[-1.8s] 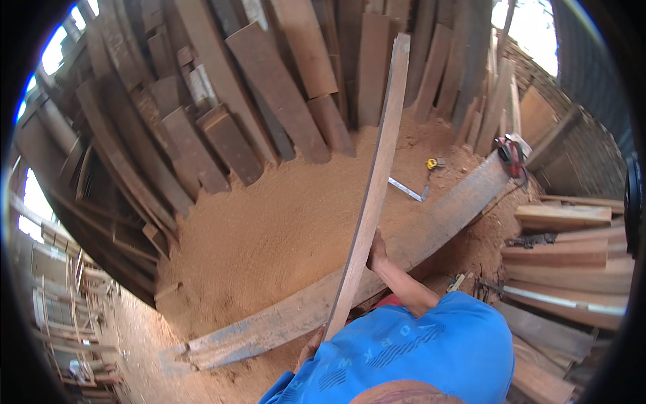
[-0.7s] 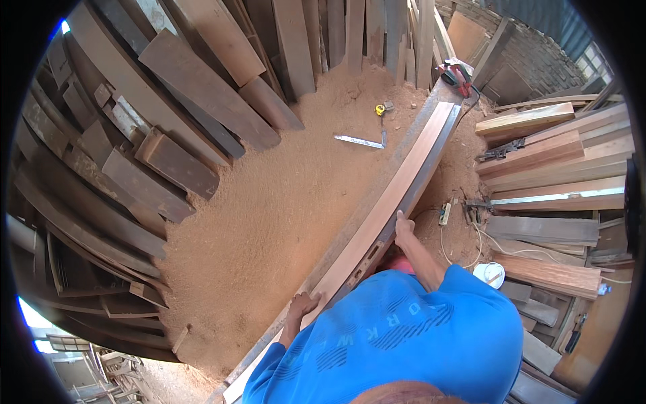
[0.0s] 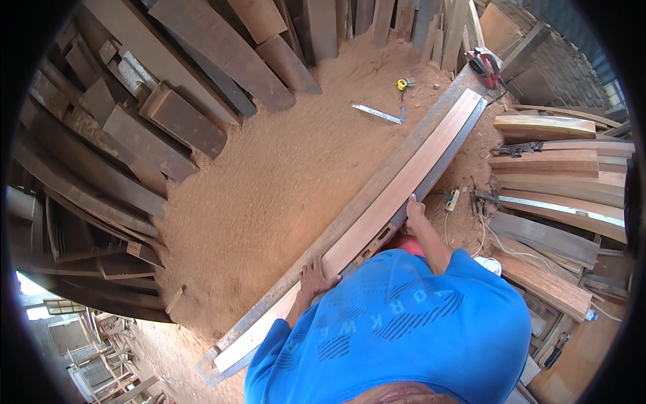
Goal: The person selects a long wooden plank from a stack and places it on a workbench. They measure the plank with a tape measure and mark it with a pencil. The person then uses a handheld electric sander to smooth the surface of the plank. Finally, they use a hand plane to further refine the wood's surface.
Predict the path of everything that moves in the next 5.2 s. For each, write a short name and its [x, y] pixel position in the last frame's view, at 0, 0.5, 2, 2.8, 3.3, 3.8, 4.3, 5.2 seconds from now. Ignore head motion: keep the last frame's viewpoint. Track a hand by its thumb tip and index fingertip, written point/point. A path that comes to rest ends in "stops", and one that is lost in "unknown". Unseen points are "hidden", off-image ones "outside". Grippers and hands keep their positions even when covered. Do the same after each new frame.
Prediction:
long pale timber with a dark mortised edge: [378, 215] [371, 217] [348, 239] stops
yellow tape measure: [402, 85] [402, 85] [402, 85] [402, 85] [391, 97] [379, 186] [407, 215] [421, 237]
left hand: [340, 278]/[317, 255] [337, 274]/[314, 252] [392, 201]/[369, 196] [404, 204]/[380, 200] [399, 190]/[379, 193] [370, 181]/[379, 176] [410, 218]/[404, 221] [410, 229]/[411, 228]
right hand: [412, 195]/[410, 202] [408, 190]/[407, 196] [390, 115]/[393, 116] [401, 110]/[404, 109] [390, 114]/[387, 114] [408, 177]/[394, 182] [388, 205]/[386, 209] [419, 238]/[404, 220]

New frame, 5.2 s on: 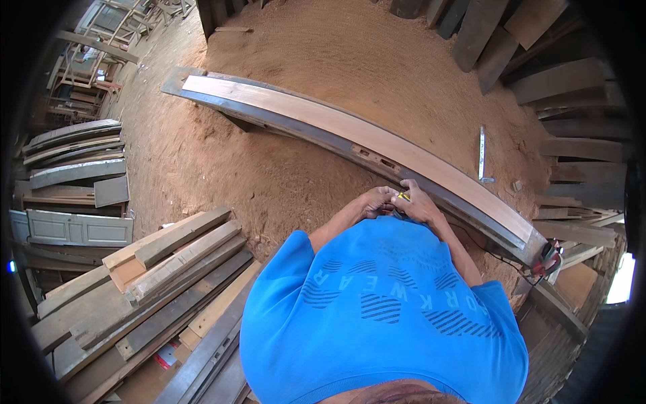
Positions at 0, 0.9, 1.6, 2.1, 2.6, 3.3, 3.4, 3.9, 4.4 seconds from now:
yellow tape measure: [403, 196] [414, 207] [441, 224] [407, 196] [411, 199] [453, 201] [476, 212] [532, 249] [530, 250]
left hand: [399, 194]/[399, 197] [331, 169]/[331, 173] [284, 147]/[287, 148] [339, 153]/[343, 155] [293, 132]/[297, 133] [337, 147]/[340, 147] [350, 151]/[352, 151] [385, 168]/[383, 170] [385, 170]/[382, 173]
right hand: [396, 201]/[406, 184] [412, 214]/[409, 204] [440, 232]/[437, 220] [407, 203]/[406, 188] [410, 203]/[410, 191] [446, 209]/[447, 196] [467, 219]/[468, 205] [518, 256]/[520, 245] [515, 254]/[518, 245]

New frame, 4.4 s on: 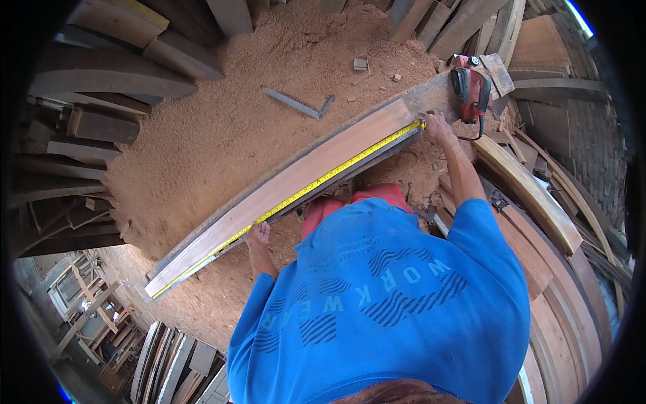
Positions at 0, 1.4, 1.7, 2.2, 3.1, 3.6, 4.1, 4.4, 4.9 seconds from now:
long pale timber with a dark mortised edge: [288, 184] [288, 184] [288, 184] [288, 184] [288, 184] [288, 184] [259, 199] [249, 208] [264, 207]
yellow tape measure: [423, 124] [350, 185] [331, 197] [304, 218] [316, 169] [251, 140] [245, 145] stops
left hand: [252, 222]/[256, 221] [249, 251]/[249, 249] [226, 265]/[226, 263] [211, 269]/[210, 265] [253, 243]/[244, 233] [252, 238]/[247, 228] [248, 233]/[246, 226] [271, 212]/[266, 197] [299, 189]/[278, 162]
right hand: [425, 130]/[419, 116] [342, 206]/[330, 200] [312, 223]/[303, 214] [286, 240]/[281, 233] [278, 176]/[287, 175] [247, 167]/[256, 150] [308, 193]/[313, 176] [314, 191]/[321, 174] [349, 143]/[355, 128]

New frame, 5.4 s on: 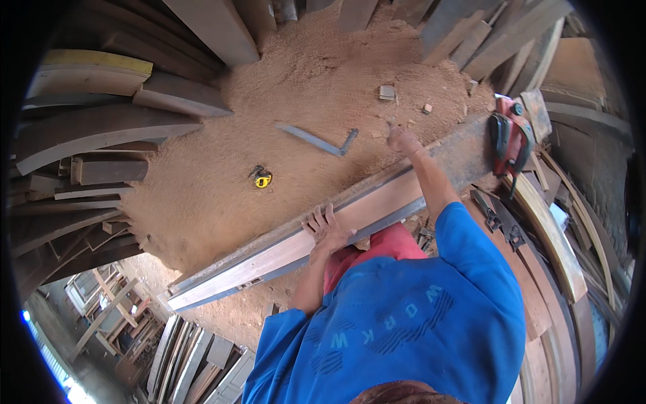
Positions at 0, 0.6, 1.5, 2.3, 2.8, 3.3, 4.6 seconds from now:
long pale timber with a dark mortised edge: [293, 249] [293, 249] [293, 249] [293, 249] [259, 249] [282, 224] [282, 224]
thin brown pencil-like stick: hidden [398, 108] [342, 175] [295, 237] [328, 213] [293, 164] [291, 147]
left hand: [353, 233]/[326, 205] [355, 238]/[329, 211] [332, 235]/[318, 210] [265, 283]/[252, 277] [261, 277]/[252, 270] [259, 271]/[256, 268] [367, 245]/[366, 248]
right hand: [391, 136]/[389, 121] [384, 118]/[386, 116] [323, 207]/[326, 213] [278, 270]/[281, 264] [299, 252]/[305, 247] [297, 223]/[298, 215] [368, 277]/[373, 252]

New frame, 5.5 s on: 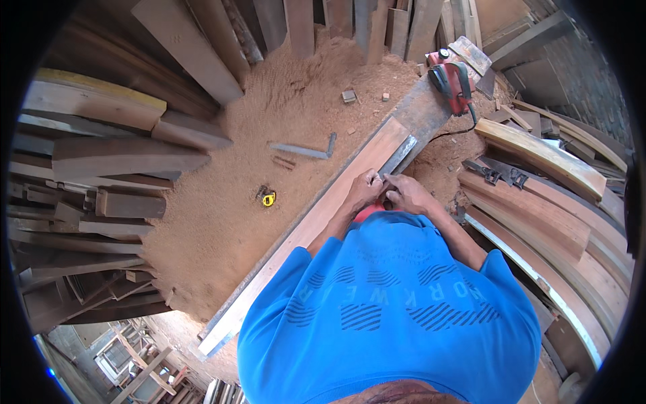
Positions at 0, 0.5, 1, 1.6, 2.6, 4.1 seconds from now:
flat oblong wood offcut: hidden hidden hidden hidden [446, 85] [461, 130]
left hand: [379, 180]/[376, 185] [377, 170]/[372, 164] [401, 119]/[394, 113] [392, 96]/[380, 96] [388, 130]/[375, 130] [382, 111]/[374, 119]
right hand: [391, 193]/[389, 175] [399, 181]/[400, 177] [457, 168]/[457, 171] [478, 137]/[478, 139] [446, 94]/[449, 87] [464, 135]/[466, 131]

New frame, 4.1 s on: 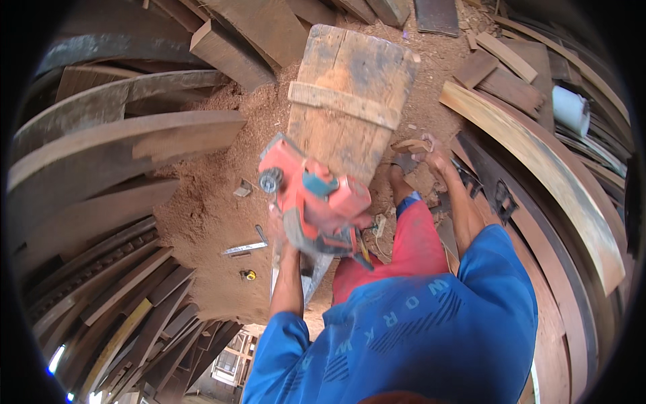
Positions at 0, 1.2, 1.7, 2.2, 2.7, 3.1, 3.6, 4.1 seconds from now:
long pale timber with a dark mortised edge: [308, 278] [308, 278] [308, 278] [308, 278] [308, 278] [308, 278] [308, 278] [285, 310]
flat oblong wood offcut: [409, 144] [287, 273] [266, 284] [276, 306] [286, 311] [285, 289] [284, 265] [286, 261]
small squarish wood block: hidden [300, 233] [284, 261] hidden hidden hidden hidden [295, 259]
left hand: [279, 208]/[279, 210] [285, 278]/[270, 271] [275, 322]/[265, 303] [271, 333]/[269, 328] [287, 335]/[284, 329] [297, 332]/[296, 325] [297, 323]/[291, 324] [297, 322]/[292, 321]
right hand: [414, 154]/[418, 140] [288, 317]/[271, 305] [261, 322]/[261, 319] [272, 338]/[269, 329] [286, 341]/[281, 334] [284, 314]/[278, 307] [278, 288]/[266, 281] [296, 266]/[289, 245]

